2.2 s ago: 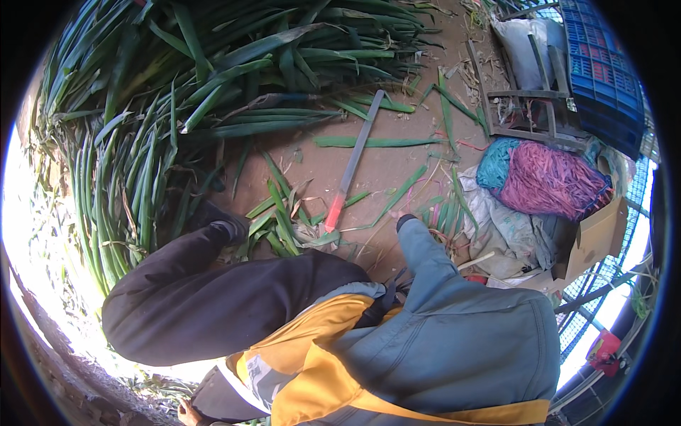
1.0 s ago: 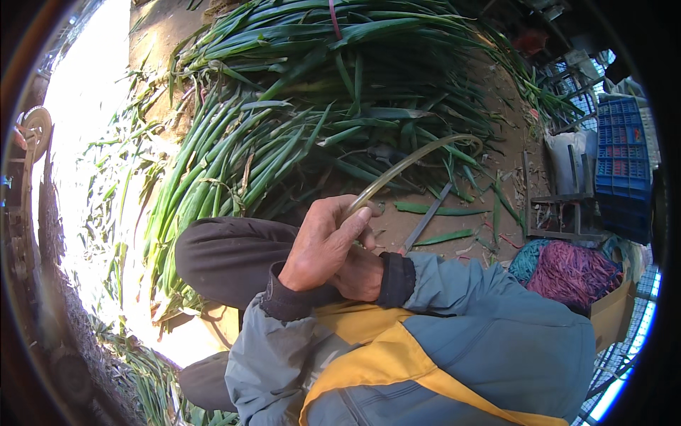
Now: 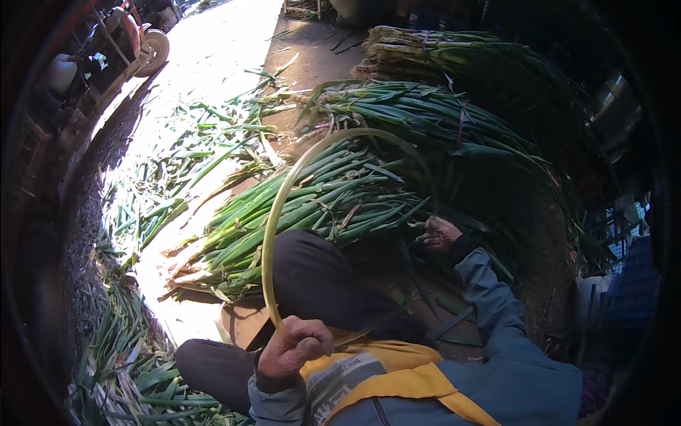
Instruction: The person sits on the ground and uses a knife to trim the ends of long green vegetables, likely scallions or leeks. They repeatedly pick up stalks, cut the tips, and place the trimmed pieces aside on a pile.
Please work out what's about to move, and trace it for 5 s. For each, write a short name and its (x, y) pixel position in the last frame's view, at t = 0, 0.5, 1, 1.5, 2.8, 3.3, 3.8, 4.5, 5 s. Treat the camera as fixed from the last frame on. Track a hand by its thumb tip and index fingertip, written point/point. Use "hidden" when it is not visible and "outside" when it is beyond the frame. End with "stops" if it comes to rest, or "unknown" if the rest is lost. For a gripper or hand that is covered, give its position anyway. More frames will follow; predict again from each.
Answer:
teal-handled air blow gun: (413, 243) (409, 76) (265, 30) (216, 281) (239, 291) (245, 285) (248, 310) (260, 286) (263, 298)
translucent yellowish hose: (314, 152) (408, 226) (451, 199) (476, 314) (352, 255) (337, 239) hidden hidden hidden
loose scallion leaf scraps: hidden hidden hidden hidden (221, 350) (221, 350) (221, 350) (221, 350) (215, 370)
left hand: (318, 340)/(326, 351) (396, 343)/(390, 295) (310, 365)/(354, 292) (222, 297)/(230, 276) (241, 298)/(247, 285) (249, 292)/(258, 276) (267, 329)/(265, 323) (196, 345)/(184, 350) (204, 344)/(200, 349)
right hand: (429, 217)/(425, 223) (452, 58)/(434, 64) (336, 33)/(315, 22) (302, 253)/(274, 255) (478, 270)/(472, 271) (370, 316)/(351, 313) (275, 331)/(269, 323) (267, 298)/(280, 302) (269, 310)/(280, 309)

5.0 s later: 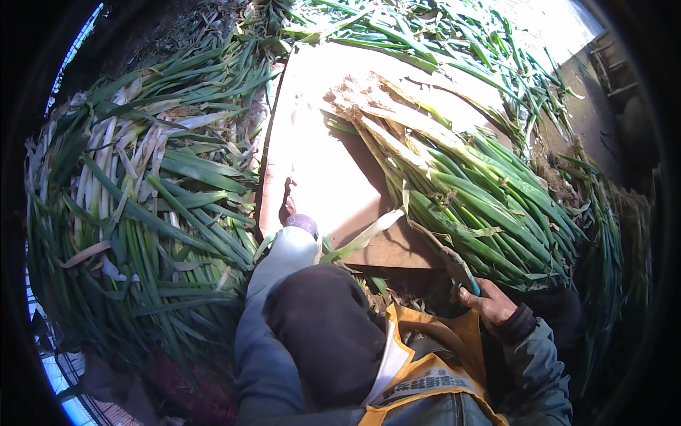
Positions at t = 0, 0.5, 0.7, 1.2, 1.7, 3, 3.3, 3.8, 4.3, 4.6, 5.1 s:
teal-handled air blow gun: (460, 272) (454, 287) (446, 298) (536, 259) (529, 261) (409, 250) (396, 232) (401, 260) (380, 203) (372, 181) (349, 156)
bunch of long scallions: hidden hidden (444, 193) (435, 202) (422, 195) (378, 217) (371, 217) (375, 216) (372, 213) (380, 215) (379, 215)
loose scallion leaf scraps: (284, 231) (252, 235) (231, 226) hidden hidden hidden hidden hidden hidden hidden hidden
left hand: (296, 190)/(284, 186) (235, 299)/(234, 283) (209, 217)/(205, 195) (436, 164)/(412, 166) (439, 182)/(397, 201) (390, 253)/(387, 254) (384, 241)/(384, 244) (378, 251)/(377, 249) (380, 247)/(381, 245) (390, 247)/(389, 254) (391, 250)/(392, 253)
right hand: (459, 294)/(456, 296) (456, 314)/(458, 310) (453, 324)/(450, 312) (528, 282)/(516, 276) (521, 288)/(511, 284) (410, 273)/(422, 266) (397, 254)/(408, 244) (400, 274)/(411, 269) (381, 220)/(393, 217) (370, 189)/(383, 186) (350, 166)/(366, 166)

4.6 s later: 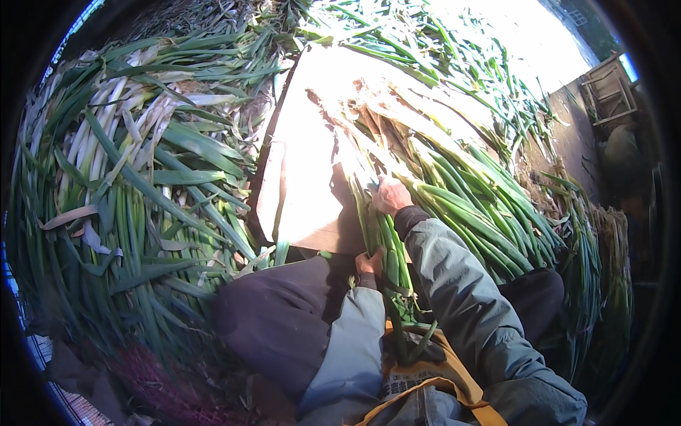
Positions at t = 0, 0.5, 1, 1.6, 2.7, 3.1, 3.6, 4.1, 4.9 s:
teal-handled air blow gun: (369, 179) (350, 153) (372, 189) (436, 193) (413, 265) (404, 261) (383, 195) (370, 155) (407, 246)
bunch of long scallions: (372, 213) (371, 214) (366, 220) (374, 211) (367, 223) (368, 220) (367, 220) (382, 224) (368, 222)
left hand: (381, 244)/(378, 253) (381, 248)/(381, 251) (372, 245)/(371, 249) (383, 238)/(375, 240) (382, 257)/(368, 257) (384, 257)/(372, 257) (388, 257)/(382, 255) (394, 260)/(390, 254) (380, 253)/(374, 251)
right hand: (367, 186)/(379, 185) (350, 162)/(364, 165) (375, 203)/(384, 203) (439, 212)/(452, 201) (411, 281)/(422, 273) (404, 271)/(414, 270) (386, 208)/(397, 210) (375, 168)/(381, 166) (406, 258)/(415, 254)

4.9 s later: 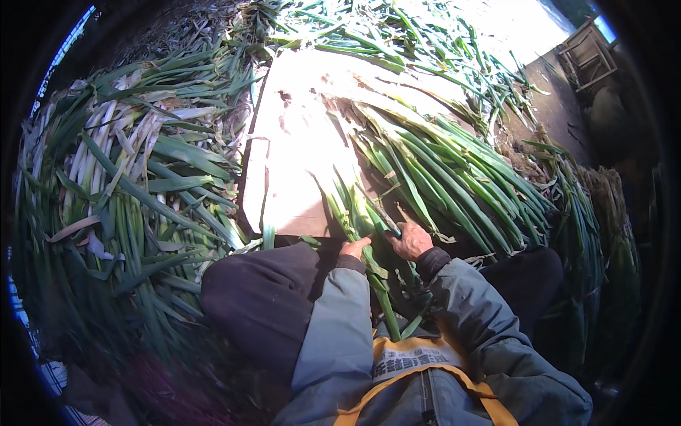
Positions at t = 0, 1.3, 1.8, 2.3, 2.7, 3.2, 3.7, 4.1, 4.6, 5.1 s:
teal-handled air blow gun: (388, 224) (369, 196) (393, 217) (389, 233) (390, 219) (391, 214) (368, 220) (366, 228) (349, 244) (383, 194)
bunch of long scallions: (351, 208) (350, 215) (356, 214) (342, 207) (344, 207) (356, 216) (289, 229) (276, 228) (334, 248) (305, 224)
left hand: (367, 237)/(362, 236) (353, 238)/(375, 251) (355, 227)/(363, 227) (355, 226)/(341, 230) (348, 219)/(351, 220) (365, 232)/(374, 235) (294, 235)/(301, 235) (270, 237)/(275, 225) (336, 304)/(338, 280) (279, 309)/(287, 265)
right hand: (388, 235)/(398, 232) (372, 205)/(384, 207) (393, 233)/(400, 230) (380, 248)/(387, 254) (382, 239)/(386, 243) (387, 228)/(391, 228) (374, 239)/(383, 237) (369, 242)/(381, 240) (346, 256)/(354, 260) (381, 214)/(381, 219)

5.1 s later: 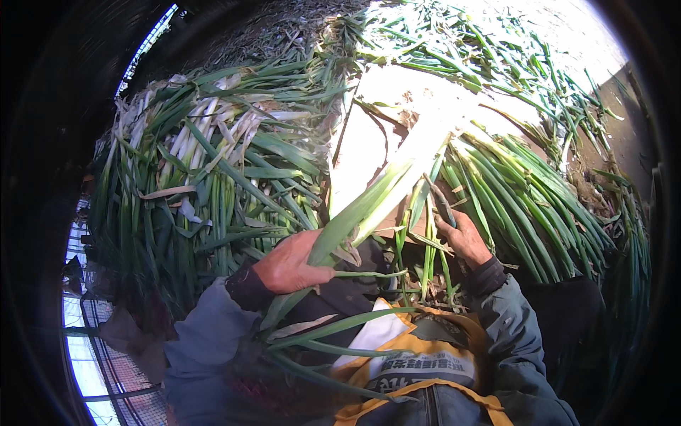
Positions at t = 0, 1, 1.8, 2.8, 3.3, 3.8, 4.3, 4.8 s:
teal-handled air blow gun: (442, 204) (449, 225) (424, 240) (423, 192) (422, 182) (426, 181) (442, 197) (443, 232)
pair of thin scallions: (417, 236) (417, 236) (415, 215) (422, 213) stops
left hand: (327, 273)/(343, 243) (389, 194)/(374, 197) (412, 230)/(409, 228) (419, 231)/(411, 227) (423, 233)/(414, 230) (418, 233)/(411, 231) (423, 233)/(419, 232) (431, 227)/(431, 228)
right hand: (436, 221)/(438, 227) (446, 239)/(459, 243) (422, 256)/(433, 253) (417, 201)/(430, 205) (418, 193)/(429, 194) (424, 193)/(435, 196) (438, 208)/(447, 211) (434, 247)/(441, 252)

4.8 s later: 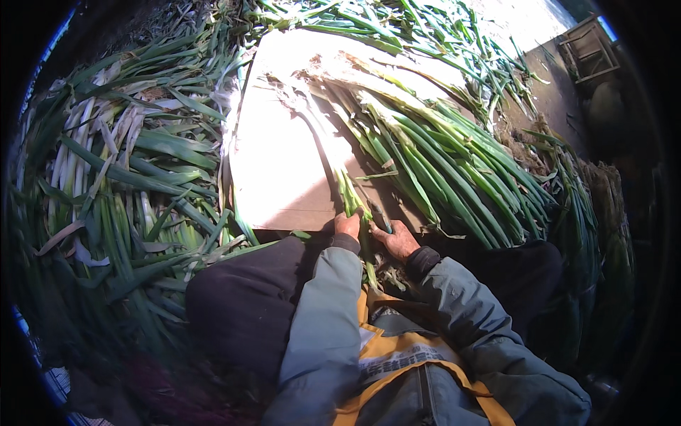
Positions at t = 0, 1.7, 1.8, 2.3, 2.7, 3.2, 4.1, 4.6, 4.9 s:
teal-handled air blow gun: (377, 213) (329, 141) (323, 143) (336, 144) (384, 189) (413, 180) (453, 169) (402, 227) (394, 222)
pair of thin scallions: (348, 195) (344, 192) (341, 194) (347, 192) (346, 194) (143, 136) hidden hidden hidden
handful of thick scallions: hidden hidden hidden hidden hidden (403, 163) (403, 163) (355, 183) (330, 203)
left hand: (358, 207)/(357, 207) (359, 214)/(363, 221) (356, 215)/(361, 222) (361, 212)/(363, 219) (356, 204)/(358, 207) (142, 141)/(144, 148) (379, 170)/(369, 173) (356, 195)/(342, 200) (337, 230)/(313, 235)
right hand: (370, 231)/(377, 234) (338, 146)/(333, 149) (333, 148)/(330, 152) (334, 162)/(343, 155) (380, 205)/(386, 208) (414, 203)/(420, 194) (453, 190)/(463, 183) (395, 247)/(399, 233) (398, 242)/(408, 229)

